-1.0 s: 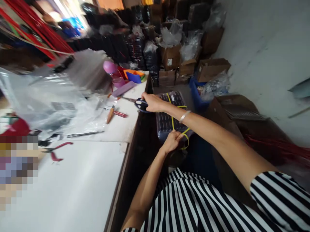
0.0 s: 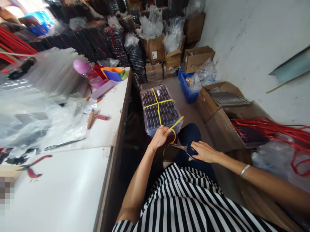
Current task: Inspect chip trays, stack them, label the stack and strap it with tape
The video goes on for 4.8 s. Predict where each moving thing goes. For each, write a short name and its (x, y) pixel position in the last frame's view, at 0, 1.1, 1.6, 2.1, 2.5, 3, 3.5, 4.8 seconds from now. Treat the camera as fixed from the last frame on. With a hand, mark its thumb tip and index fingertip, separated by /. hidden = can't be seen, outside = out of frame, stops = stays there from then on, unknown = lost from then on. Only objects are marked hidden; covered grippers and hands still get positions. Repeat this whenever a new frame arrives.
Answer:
black-handled scissors: (187, 150) (98, 129) stops
yellow strapping tape: (162, 122) hidden (161, 117) (163, 120) (162, 114) (162, 115) (161, 110) (161, 112)
right hand: (190, 157)/(192, 152) (120, 131)/(117, 129) (175, 134)/(171, 135) (173, 131)/(165, 127) (173, 137)/(171, 141) (176, 140)/(172, 140) (172, 130)/(167, 128) (168, 121)/(163, 122)

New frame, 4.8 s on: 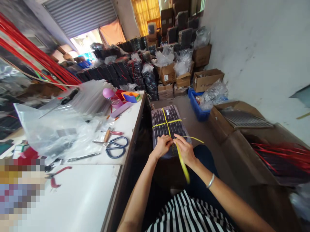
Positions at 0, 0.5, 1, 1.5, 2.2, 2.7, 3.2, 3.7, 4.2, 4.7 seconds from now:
left hand: (173, 142)/(173, 145) (170, 144)/(174, 143) (172, 144)/(171, 146) (168, 140)/(168, 144) (170, 146)/(168, 145) (172, 143)/(170, 149) (171, 146)/(166, 149) (174, 144)/(178, 147) (175, 143)/(177, 146) (168, 149)/(168, 149)
right hand: (176, 143)/(172, 143) (172, 147)/(172, 149) (173, 146)/(172, 147) (178, 148)/(181, 149) (179, 154)/(177, 155) (178, 147)/(177, 151) (179, 147)/(178, 151) (180, 158)/(177, 162) (181, 164)/(177, 166) (174, 147)/(172, 148)

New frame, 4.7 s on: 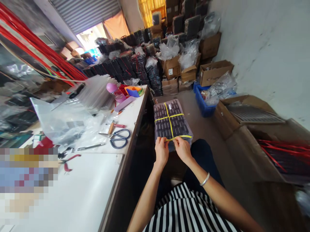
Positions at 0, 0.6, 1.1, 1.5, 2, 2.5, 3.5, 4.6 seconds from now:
yellow strapping tape: (171, 129) (171, 127) (171, 124) (170, 123) (171, 125) stops
left hand: (168, 141)/(169, 141) (173, 141)/(173, 136) (174, 135)/(175, 136) (172, 133)/(173, 137) (171, 139)/(176, 137) (172, 139)/(175, 137) (174, 138)/(173, 143) (174, 140)/(174, 147)
right hand: (175, 139)/(173, 141) (176, 139)/(175, 141) (176, 134)/(174, 138) (176, 133)/(172, 129) (177, 137)/(175, 139) (177, 132)/(173, 132) (177, 131)/(173, 135) (175, 129)/(175, 132)

